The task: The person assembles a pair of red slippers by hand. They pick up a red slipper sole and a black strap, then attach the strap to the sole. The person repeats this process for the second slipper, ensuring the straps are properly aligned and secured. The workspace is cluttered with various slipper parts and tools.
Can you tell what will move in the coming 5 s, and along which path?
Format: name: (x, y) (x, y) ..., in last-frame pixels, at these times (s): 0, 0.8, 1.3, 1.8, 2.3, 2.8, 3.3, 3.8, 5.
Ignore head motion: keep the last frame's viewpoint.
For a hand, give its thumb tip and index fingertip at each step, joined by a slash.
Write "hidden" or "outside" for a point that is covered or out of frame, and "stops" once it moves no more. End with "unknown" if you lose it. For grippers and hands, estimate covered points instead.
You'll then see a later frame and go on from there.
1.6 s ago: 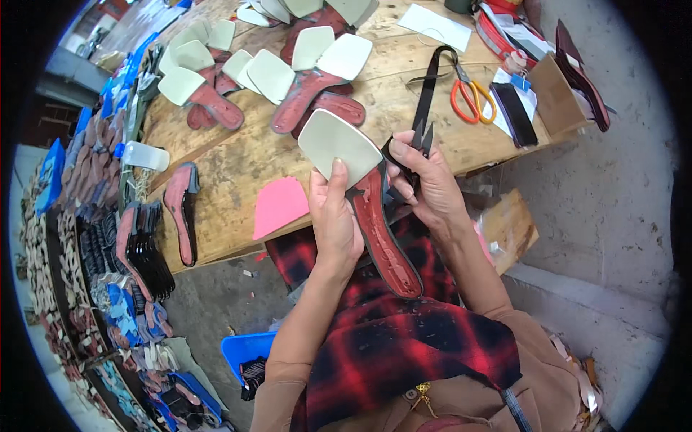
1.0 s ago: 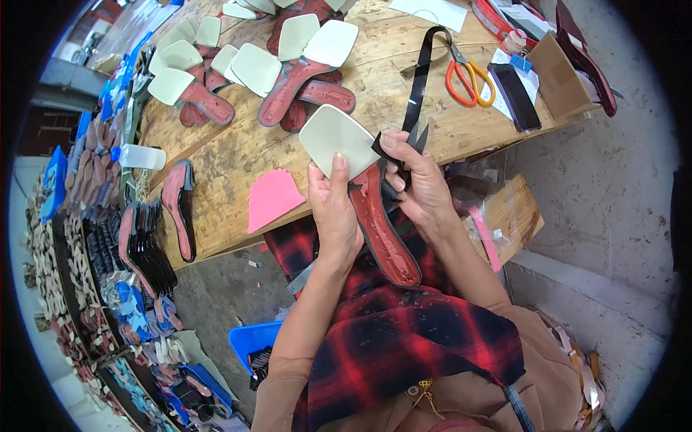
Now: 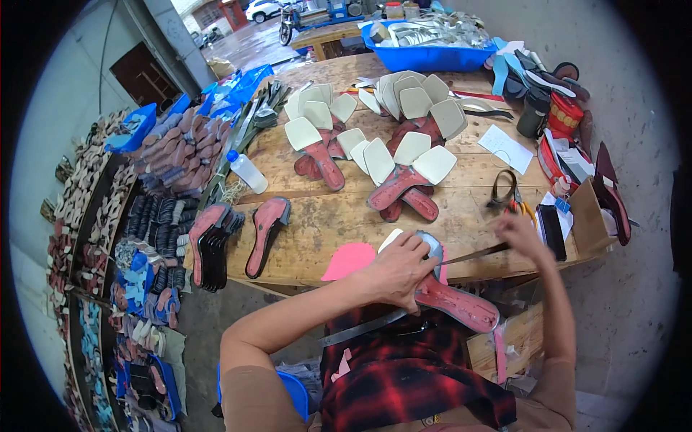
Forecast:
red slipper sole with white toe pad: (438, 294) (445, 306) (452, 319) (447, 311) (448, 289) (439, 311) (442, 325) (431, 325) (439, 245)
long black strap: (487, 252) (481, 269) (486, 277) (490, 275) (500, 260) (501, 266) (479, 250) (471, 258) (497, 229)
small black snips: hidden hidden (483, 287) (475, 290) (466, 294) (498, 288) (488, 271) (486, 273) hidden
left hand: (416, 306)/(434, 261) (414, 345)/(414, 292) (407, 346)/(423, 316) (413, 346)/(427, 314) (437, 329)/(440, 305) (439, 339)/(441, 298) (436, 327)/(430, 333) (404, 332)/(406, 327) (464, 242)/(446, 205)
right hand: (496, 233)/(494, 225) (469, 291)/(461, 291) (467, 288)/(462, 291) (483, 286)/(466, 292) (476, 256)/(445, 260) (486, 275)/(468, 283) (484, 267)/(470, 279) (478, 274)/(462, 291) (471, 232)/(466, 226)

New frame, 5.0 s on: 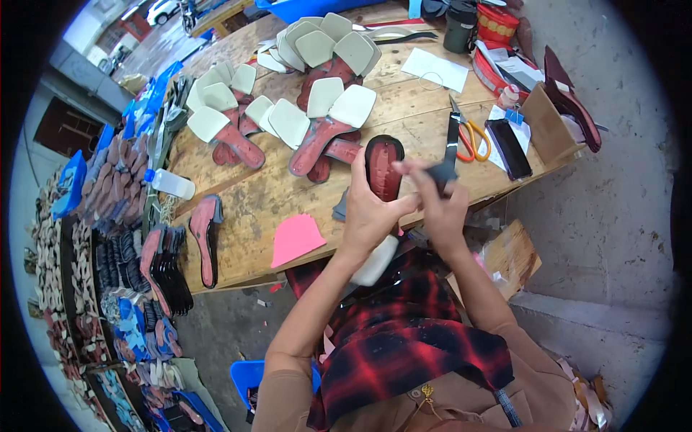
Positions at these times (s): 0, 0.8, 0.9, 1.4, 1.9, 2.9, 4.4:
red slipper sole with white toe pad: (382, 194) (393, 232) (400, 225) (423, 218) (427, 217) (389, 229) (381, 275)
long black strap: (448, 162) (442, 191) (447, 189) (447, 147) (439, 153) (425, 166) (409, 183)
small black snips: hidden hidden hidden hidden (465, 159) (441, 201) hidden
left hand: (411, 185)/(378, 146) (367, 170)/(371, 161) (365, 170)/(371, 163) (417, 247)/(406, 202) (421, 243)/(419, 193) (400, 263)/(392, 216) (369, 261)/(382, 257)
right hand: (416, 172)/(408, 166) (413, 277)/(413, 222) (380, 269)/(417, 205) (442, 201)/(425, 182) (436, 156)/(440, 168) (435, 179)/(424, 179) (396, 240)/(387, 226)

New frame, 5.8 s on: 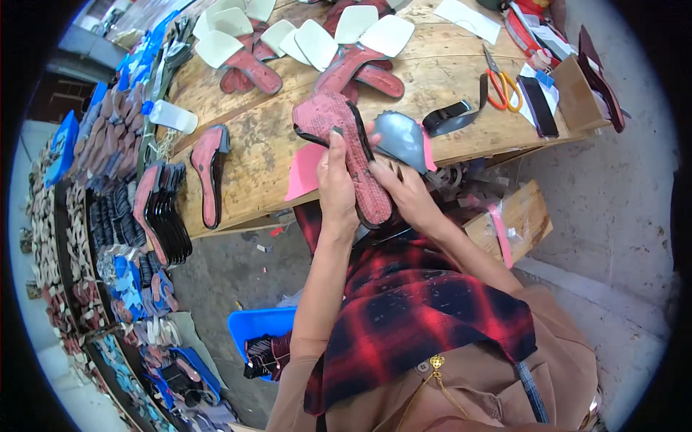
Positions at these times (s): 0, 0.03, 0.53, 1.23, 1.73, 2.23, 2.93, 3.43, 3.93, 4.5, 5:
red slipper sole with white toe pad: (351, 154) (349, 156) (298, 173) (374, 169) (392, 160) (351, 168) (379, 196) (379, 193) (385, 198) (199, 172) (202, 160)
long black strap: (451, 116) (451, 116) (451, 116) (451, 116) (451, 116) (451, 116) (451, 116) (451, 116) (451, 116) (445, 122) (493, 89)
small black snips: hidden hidden hidden (407, 136) (428, 144) (458, 157) (428, 178) (430, 178) hidden hidden (555, 97)
dark gray toe cover piece: (399, 138) (399, 138) (399, 138) (401, 132) (426, 90) (381, 170) (374, 154) (382, 149) (379, 161) (198, 139) (216, 142)
left hand: (330, 134)/(362, 126) (329, 135)/(360, 127) (269, 168)/(296, 149) (363, 170)/(373, 153) (383, 151)/(388, 143) (367, 176)/(370, 176) (372, 213)/(378, 201) (373, 199)/(375, 186) (388, 225)/(368, 192) (240, 190)/(196, 179) (219, 182)/(193, 177)
right hand: (371, 163)/(366, 178) (373, 178)/(370, 192) (350, 219)/(364, 221) (405, 138)/(411, 132) (455, 84)/(453, 86) (423, 152)/(421, 150) (407, 155)/(401, 165) (409, 153)/(404, 164) (411, 167)/(411, 182) (462, 106)/(474, 102) (541, 87)/(544, 80)

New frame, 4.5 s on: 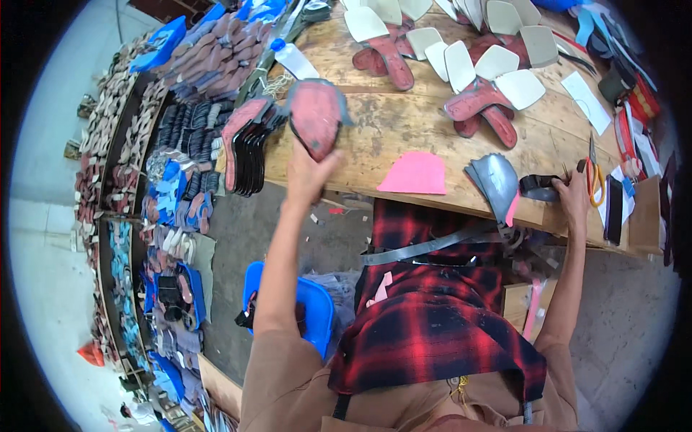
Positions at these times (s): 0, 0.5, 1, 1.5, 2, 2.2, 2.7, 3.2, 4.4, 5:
red slipper sole with white toe pad: (490, 96) (490, 96) (505, 94) (493, 94) (511, 136) (493, 213) (479, 218) (494, 210) (511, 229) (522, 265)
long black strap: (540, 187) (594, 180) (611, 210) (626, 242) (588, 212) (556, 186) (527, 192) (540, 197) hidden (539, 244)
small black snips: hidden (635, 211) (636, 234) (636, 258) (600, 222) (569, 194) (541, 201) hidden hidden hidden
dark gray toe cover piece: (324, 92) (334, 103) (341, 102) stops
left hand: (345, 156)/(306, 126) (322, 139)/(298, 122) (503, 107)/(488, 82) (499, 106)/(486, 82) (535, 145)/(523, 112) (514, 203)/(513, 196) (500, 215)/(491, 198) (512, 212)/(502, 184) (509, 223)/(509, 259) (477, 315)/(492, 248)
right hand: (558, 180)/(569, 181) (629, 197)/(633, 192) unknown

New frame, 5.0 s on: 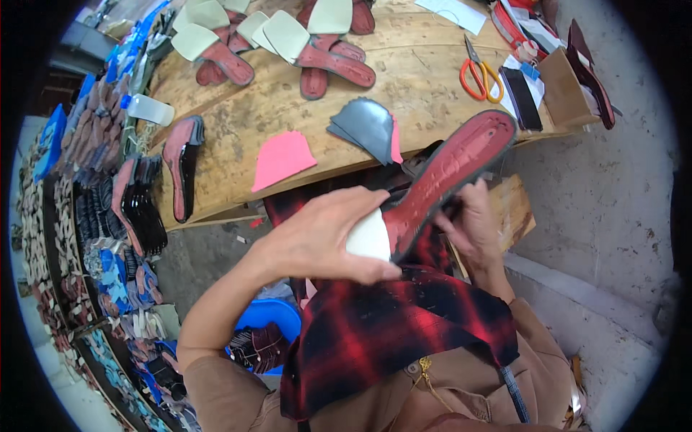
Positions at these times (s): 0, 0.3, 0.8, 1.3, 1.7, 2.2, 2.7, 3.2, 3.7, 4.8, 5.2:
red slipper sole with white toe pad: (422, 200) (425, 223) (418, 219) (417, 161) (407, 188) (421, 193) (416, 228) (402, 183) (400, 222) (370, 178) (382, 188)
long black strap: (416, 173) (435, 184) (437, 185) (418, 146) (425, 146) (453, 141) (428, 142) (447, 126) (442, 151) (431, 131) (415, 184)
small black snips: hidden (465, 172) hidden hidden hidden hidden hidden (470, 140) (481, 132) hidden hidden
left hand: (383, 278)/(376, 199) (373, 278)/(395, 209) (372, 267)/(396, 220) (422, 197)/(421, 171) (410, 229)/(418, 198) (421, 222)/(416, 176) (393, 231)/(389, 233) (417, 230)/(403, 162) (424, 261)/(427, 202) (371, 98)/(368, 88) (374, 114)/(375, 108)
right hand: (446, 175)/(437, 173) (451, 179)/(435, 182) (469, 169)/(450, 178) (443, 144)/(421, 148) (426, 142)/(417, 159) (467, 137)/(451, 146) (462, 137)/(445, 151) (455, 124)/(426, 115) (466, 113)/(452, 117) (407, 143)/(392, 135) (404, 206)/(404, 176)

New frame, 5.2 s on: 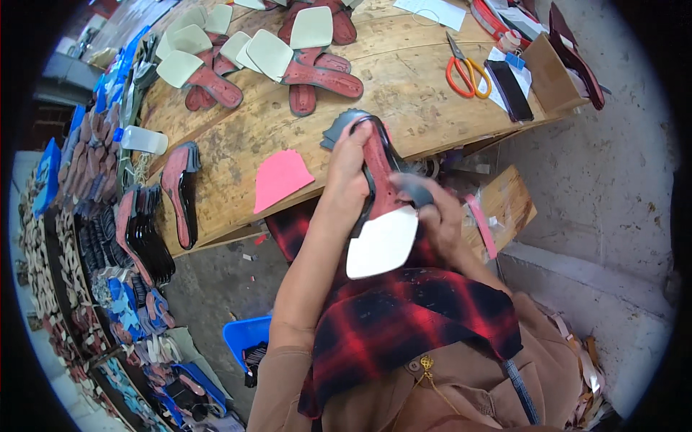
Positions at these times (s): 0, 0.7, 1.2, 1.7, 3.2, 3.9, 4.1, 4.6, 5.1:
red slipper sole with white toe pad: (383, 197) (434, 187) (440, 197) (416, 195) (393, 228) (322, 147) (293, 148) (316, 165) (337, 180)
long black strap: (415, 191) (430, 161) (454, 149) (428, 157) (377, 208) (327, 161) (311, 147) (337, 164) (356, 183)
small black snips: hidden hidden (486, 146) (452, 198) hidden hidden hidden hidden hidden
left hand: (368, 123)/(369, 117) (429, 221)/(417, 167) (436, 234)/(431, 177) (419, 237)/(420, 177) (386, 219)/(389, 214) (291, 132)/(294, 138) (257, 134)/(276, 133) (291, 151)/(327, 132) (307, 164)/(335, 145)
right hand: (406, 214)/(403, 184) (455, 163)/(447, 145) (454, 147)/(452, 154) (444, 171)/(427, 173) (414, 183)/(406, 173) (335, 170)/(337, 173) (338, 200)/(344, 197) (327, 139)/(324, 151) (346, 145)/(345, 169)

